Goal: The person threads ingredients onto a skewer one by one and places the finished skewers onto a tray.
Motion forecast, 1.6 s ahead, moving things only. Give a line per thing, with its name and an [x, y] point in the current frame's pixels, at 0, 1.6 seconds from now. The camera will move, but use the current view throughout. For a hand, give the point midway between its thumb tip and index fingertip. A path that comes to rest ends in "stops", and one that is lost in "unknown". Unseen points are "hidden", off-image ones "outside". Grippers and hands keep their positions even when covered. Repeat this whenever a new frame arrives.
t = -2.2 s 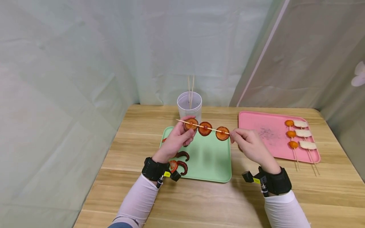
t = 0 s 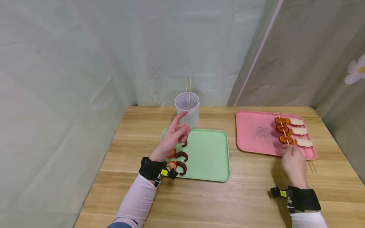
skewer of three brown mushrooms: [283, 130] [277, 134]
left hand: [181, 118] [167, 117]

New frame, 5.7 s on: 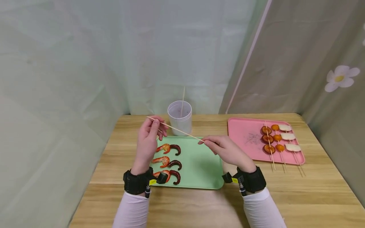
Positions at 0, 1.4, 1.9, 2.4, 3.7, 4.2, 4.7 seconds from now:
thin bamboo skewer: [179, 130] [208, 110] [208, 110] [206, 111] [192, 142] stops
dark red octopus tentacle: [177, 175] [177, 175] [177, 175] [178, 174] [164, 122] [165, 122] [167, 122]
left hand: [154, 120] [173, 170] [170, 178] [171, 174] [156, 124] [157, 124] [159, 126]
right hand: [196, 142] [222, 132] [223, 132] [222, 133] [211, 160] [210, 158] [209, 162]

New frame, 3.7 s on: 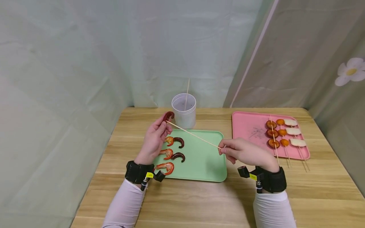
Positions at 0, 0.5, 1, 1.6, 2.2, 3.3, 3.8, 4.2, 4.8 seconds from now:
thin bamboo skewer: [196, 136] [197, 134] [197, 136] [199, 138] [184, 127] [190, 117] [196, 116] stops
dark red octopus tentacle: [168, 115] [169, 115] [171, 116] [177, 119] [194, 130] [202, 126] [208, 123] [209, 123] [208, 126]
left hand: [160, 117] [161, 118] [163, 119] [168, 123] [186, 134] [182, 136] [172, 151] [173, 155] [171, 157]
right hand: [215, 153] [213, 152] [213, 156] [212, 153] [196, 148] [201, 139] [207, 137] stops

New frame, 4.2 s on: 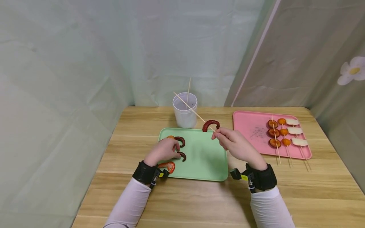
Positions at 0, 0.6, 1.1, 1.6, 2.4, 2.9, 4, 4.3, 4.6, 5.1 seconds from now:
thin bamboo skewer: [197, 115] [196, 115] [197, 116] [194, 119] [192, 120] [192, 121] [195, 133] [196, 133] [196, 134] [191, 134]
dark red octopus tentacle: [210, 123] [210, 126] [207, 130] [205, 133] [209, 136] [209, 136] [215, 144] [215, 144] [215, 145] [208, 146]
dark red octopus tentacle: [182, 155] [182, 155] [185, 149] [184, 138] [175, 121] [173, 119] [167, 116] [168, 117] [167, 122] [174, 128]
left hand: [174, 155] [172, 156] [175, 151] [175, 141] [169, 125] [168, 124] [159, 118] [162, 120] [164, 121] [171, 126]
right hand: [208, 137] [208, 138] [209, 139] [207, 141] [207, 142] [207, 142] [215, 148] [215, 148] [215, 149] [209, 150]

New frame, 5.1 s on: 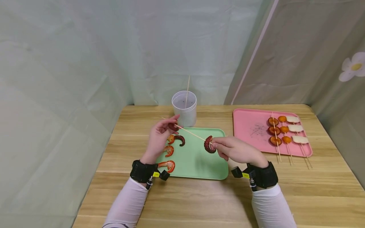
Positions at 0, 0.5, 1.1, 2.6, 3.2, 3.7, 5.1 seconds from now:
thin bamboo skewer: [190, 133] [184, 129] [186, 127] [196, 120] [196, 120] [200, 118] [195, 127]
dark red octopus tentacle: [208, 144] [204, 142] [205, 140] [214, 134] [214, 134] [219, 133] [217, 138]
dark red octopus tentacle: [173, 127] [190, 133] [194, 134] [203, 127] [204, 127] [208, 125] [206, 132]
dark red octopus tentacle: [181, 138] hidden hidden [183, 138] [176, 126] [168, 113] [174, 117]
left hand: [170, 125] [183, 141] [181, 141] [178, 140] [172, 129] [165, 113] [170, 121]
right hand: [209, 149] [202, 147] [202, 144] [212, 139] [213, 139] [219, 138] [216, 142]

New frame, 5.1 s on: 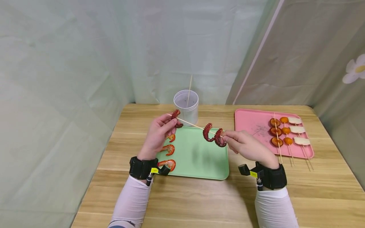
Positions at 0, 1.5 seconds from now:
dark red octopus tentacle: [176, 117] [195, 127]
left hand: [171, 120] [189, 129]

